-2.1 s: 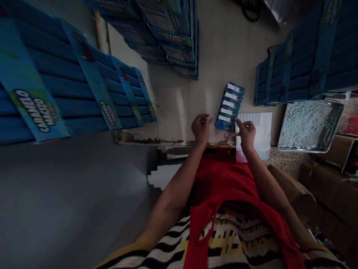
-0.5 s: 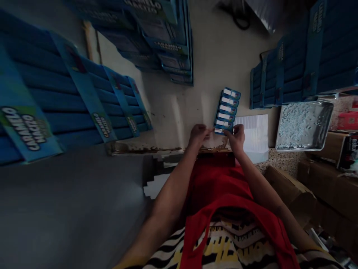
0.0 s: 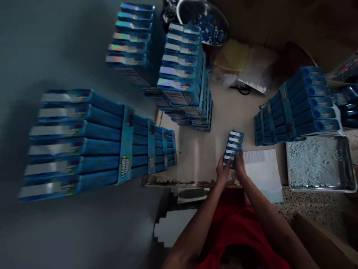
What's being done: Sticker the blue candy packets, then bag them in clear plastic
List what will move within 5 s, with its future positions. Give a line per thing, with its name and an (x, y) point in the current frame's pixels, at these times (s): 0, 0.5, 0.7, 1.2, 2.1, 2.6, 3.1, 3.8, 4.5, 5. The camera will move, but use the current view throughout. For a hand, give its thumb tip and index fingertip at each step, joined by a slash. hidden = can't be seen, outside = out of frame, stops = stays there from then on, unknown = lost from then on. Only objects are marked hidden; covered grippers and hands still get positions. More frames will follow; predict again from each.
blue candy packet six-pack: (233, 149) (224, 113) stops
shiny sticker sheet: (263, 176) (263, 176) (259, 177) (255, 175) (250, 179) (254, 178) (253, 174) stops
holographic sticker strip: (228, 162) (223, 127) (223, 127) (223, 127) (223, 127) (223, 127) (223, 127) hidden hidden hidden
holographic sticker strip: hidden hidden hidden hidden hidden (275, 172) (309, 168) (300, 75) stops
right hand: (236, 150)/(236, 147) (242, 153)/(240, 154) (275, 176)/(269, 178) (266, 173)/(267, 163) (263, 168)/(257, 160) (279, 174)/(280, 176) (321, 171)/(317, 172) (301, 73)/(303, 79) (302, 76)/(301, 82) (298, 79)/(317, 80)

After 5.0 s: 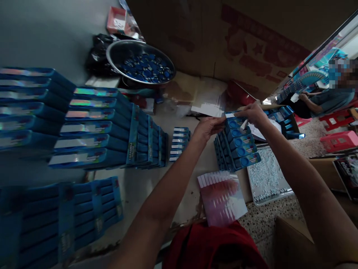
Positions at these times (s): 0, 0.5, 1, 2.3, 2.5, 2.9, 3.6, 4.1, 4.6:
shiny sticker sheet: (222, 198) (222, 198) (222, 198) (222, 198) (222, 198) (222, 200) (214, 207) (211, 202) (207, 203)
holographic sticker strip: (244, 125) (241, 125) (236, 126) (232, 124) stops
left hand: (228, 116)/(223, 120) (233, 122)/(228, 126) (229, 125)/(223, 130) (225, 125)/(218, 132) (214, 152)/(207, 154) (216, 182)/(215, 180) (215, 180)/(217, 180) (213, 177)/(215, 178) (210, 179)/(212, 179)

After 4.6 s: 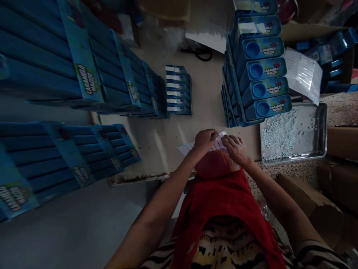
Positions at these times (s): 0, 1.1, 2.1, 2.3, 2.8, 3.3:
shiny sticker sheet: (214, 157) (209, 156) (205, 154) (203, 153) (196, 159) (196, 159)
holographic sticker strip: hidden hidden hidden hidden (226, 151) (248, 136)
left hand: (217, 135)/(219, 136) (220, 134)/(221, 135) (218, 131)/(219, 132) (217, 128)/(218, 128) (214, 129)/(221, 135) (240, 134)/(232, 134)
right hand: (225, 147)/(222, 139) (224, 144)/(223, 143) (223, 144)/(221, 144) (223, 145)/(223, 146) (234, 155)/(240, 156) (256, 137)/(262, 141)

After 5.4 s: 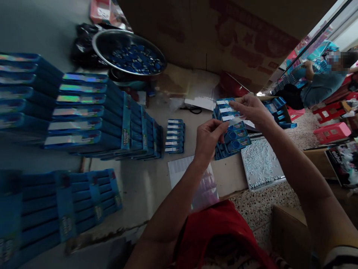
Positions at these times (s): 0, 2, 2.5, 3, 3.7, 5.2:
shiny sticker sheet: (196, 182) (195, 182) (196, 182) (195, 187) (189, 186) (209, 186)
left hand: (232, 121)/(225, 128) (182, 175)/(177, 176) (185, 176)/(175, 176) (176, 181)/(173, 176) (174, 185)/(172, 182) (193, 172)/(192, 174)
right hand: (225, 107)/(237, 107) (209, 170)/(213, 168) (206, 170)/(212, 165) (211, 173)/(209, 168) (206, 174)/(206, 170) (224, 165)/(224, 167)

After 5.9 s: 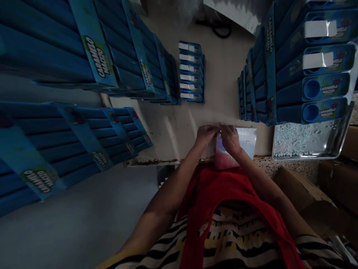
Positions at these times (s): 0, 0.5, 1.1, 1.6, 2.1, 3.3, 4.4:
shiny sticker sheet: (235, 148) (234, 146) (233, 140) stops
holographic sticker strip: hidden hidden (240, 148) (293, 134) (303, 92) (318, 90) (318, 90)
holographic sticker strip: hidden hidden hidden (314, 176) (340, 128) outside (335, 129)
left hand: (220, 128)/(220, 130) (218, 127)/(217, 128) (231, 142)/(234, 137) (283, 137)/(265, 139) (302, 87)/(277, 99) (297, 116)/(282, 109) (320, 131)/(288, 128)
right hand: (222, 132)/(218, 125) (221, 142)/(219, 141) (248, 154)/(252, 154) (315, 136)/(310, 141) (322, 81)/(321, 94) outside outside

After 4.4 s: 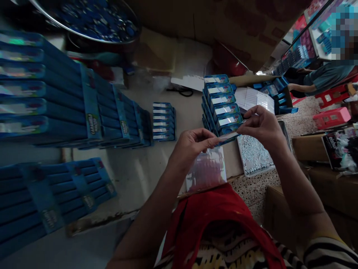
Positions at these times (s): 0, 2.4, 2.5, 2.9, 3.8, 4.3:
blue candy packet six-pack: (223, 107) (154, 111) stops
shiny sticker sheet: (207, 168) (207, 168) (207, 168) (207, 170) (204, 170) (197, 167)
holographic sticker strip: (228, 137) (148, 131) stops
left hand: (224, 139)/(216, 142) (145, 101)/(148, 104) (147, 106)/(142, 102) (190, 157)/(192, 151) (187, 155)/(187, 155) (192, 153)/(200, 157)
right hand: (234, 127)/(246, 117) (154, 111)/(167, 102) unknown

